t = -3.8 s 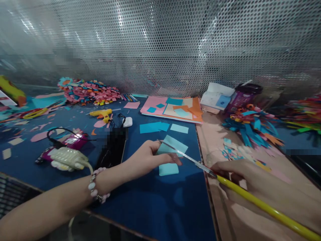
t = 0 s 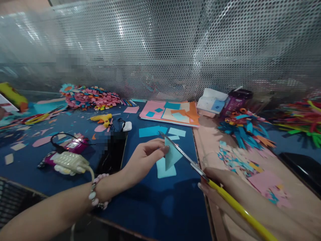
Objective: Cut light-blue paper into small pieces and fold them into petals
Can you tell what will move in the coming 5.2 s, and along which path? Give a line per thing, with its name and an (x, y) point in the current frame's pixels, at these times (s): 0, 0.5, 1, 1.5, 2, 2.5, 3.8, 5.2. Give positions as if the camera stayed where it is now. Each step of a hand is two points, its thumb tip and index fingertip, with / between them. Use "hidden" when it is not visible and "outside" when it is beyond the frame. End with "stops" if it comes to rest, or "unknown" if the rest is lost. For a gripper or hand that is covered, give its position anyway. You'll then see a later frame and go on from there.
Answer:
scissors with red and yellow handles: (207, 178) (205, 177) (204, 177) (204, 177) (204, 177) (204, 178) hidden (206, 151)
left hand: (168, 147)/(165, 161) (168, 148)/(171, 159) (168, 149)/(173, 158) (169, 149)/(172, 161) (169, 149)/(178, 153) (169, 149)/(179, 150) (175, 152)/(173, 152) (173, 156)/(172, 159)

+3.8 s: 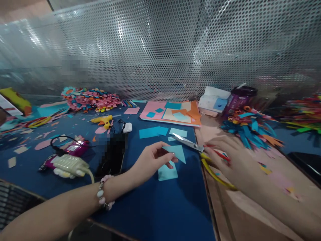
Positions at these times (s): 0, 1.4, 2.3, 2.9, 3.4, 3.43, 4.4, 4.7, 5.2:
light-blue paper piece: (176, 153) (174, 160) (176, 164) (178, 166) (177, 166) (177, 166) (177, 167) (179, 171) (180, 172)
left hand: (176, 154)/(173, 153) (173, 157)/(173, 161) (177, 160)/(179, 164) (179, 166)/(180, 170) (179, 165)/(180, 171) (179, 165)/(180, 171) (179, 166)/(180, 171) (179, 168)/(179, 174) (180, 169)/(179, 176)

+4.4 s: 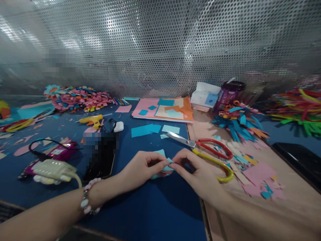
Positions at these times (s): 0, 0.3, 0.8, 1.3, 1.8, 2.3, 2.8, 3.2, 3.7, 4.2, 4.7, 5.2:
light-blue paper piece: (169, 165) (171, 169) (171, 170) (170, 161) (170, 161) (169, 161) (170, 161) (170, 160) (172, 159) (168, 158) (172, 162) (163, 171)
left hand: (170, 163)/(171, 168) (170, 165)/(171, 171) (171, 167)/(170, 173) (168, 159)/(169, 164) (168, 159)/(172, 162) (168, 160)/(172, 162) (168, 159)/(172, 162) (168, 159)/(170, 161) (166, 158)/(171, 160) (165, 155)/(168, 161) (166, 161)/(167, 162) (158, 172)/(160, 169)
right hand: (172, 163)/(174, 164) (173, 161)/(173, 165) (174, 162)/(172, 165) (171, 162)/(176, 163) (171, 161)/(175, 162) (171, 161)/(175, 161) (171, 160)/(175, 161) (172, 160)/(175, 161) (170, 162)/(171, 166) (174, 156)/(175, 167) (170, 165)/(173, 173) (159, 175)/(169, 184)

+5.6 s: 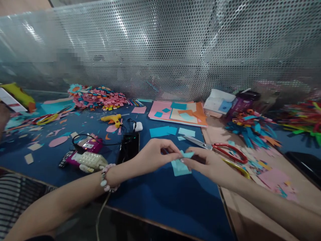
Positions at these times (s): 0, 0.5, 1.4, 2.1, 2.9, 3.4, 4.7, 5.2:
light-blue paper piece: (186, 157) (178, 154) (175, 155) (175, 156) (173, 158) (167, 163) (165, 163) (168, 162)
left hand: (181, 155)/(181, 157) (172, 150)/(174, 153) (169, 152)/(170, 155) (169, 154)/(170, 156) (165, 157)/(166, 159) (162, 163)/(165, 156) (164, 162)/(167, 156) (165, 158)/(170, 151)
right hand: (182, 160)/(189, 167) (176, 155)/(178, 168) (169, 159)/(174, 172) (170, 162)/(174, 172) (169, 163)/(171, 171) (163, 171)/(168, 180) (162, 177)/(164, 171) (172, 161)/(168, 169)

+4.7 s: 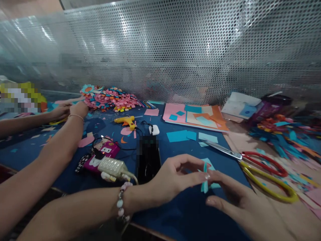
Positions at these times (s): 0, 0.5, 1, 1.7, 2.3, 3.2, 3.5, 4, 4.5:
light-blue paper piece: (206, 178) (210, 177) (220, 179) (259, 179) (257, 178) (256, 181) (256, 181) (254, 184) (250, 188)
left hand: (211, 178)/(208, 169) (208, 172)/(209, 163) (218, 175)/(216, 171) (275, 190)/(247, 171) (260, 183)/(249, 176) (256, 181)/(250, 179) (258, 181)/(250, 179) (252, 183)/(249, 180) (250, 188)/(246, 184)
right hand: (203, 195)/(201, 186) (218, 176)/(210, 185) (229, 177)/(222, 185) (270, 191)/(262, 187) (265, 180)/(260, 175) (261, 180)/(256, 178) (263, 178)/(256, 177) (259, 182)/(253, 181) (255, 185)/(251, 187)

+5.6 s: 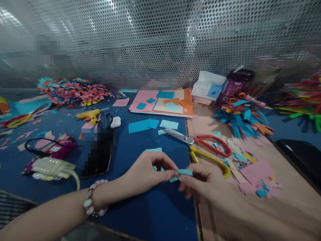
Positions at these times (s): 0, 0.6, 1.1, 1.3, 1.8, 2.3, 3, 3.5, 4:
light-blue paper piece: (182, 174) (181, 170) (176, 179) (176, 180) (176, 174) (173, 167) (176, 174) (178, 179) (175, 172)
left hand: (177, 173)/(176, 172) (177, 171)/(175, 168) (178, 172)/(176, 173) (178, 174)/(176, 175) (175, 167)/(173, 171) (173, 162)/(170, 165) (175, 165)/(174, 175) (177, 176)/(176, 174) (174, 167)/(175, 165)
right hand: (176, 175)/(181, 184) (178, 171)/(178, 184) (183, 171)/(183, 196) (181, 172)/(186, 198) (173, 177)/(170, 190) (171, 178)/(170, 189) (173, 182)/(177, 192) (170, 183)/(177, 181) (181, 167)/(176, 164)

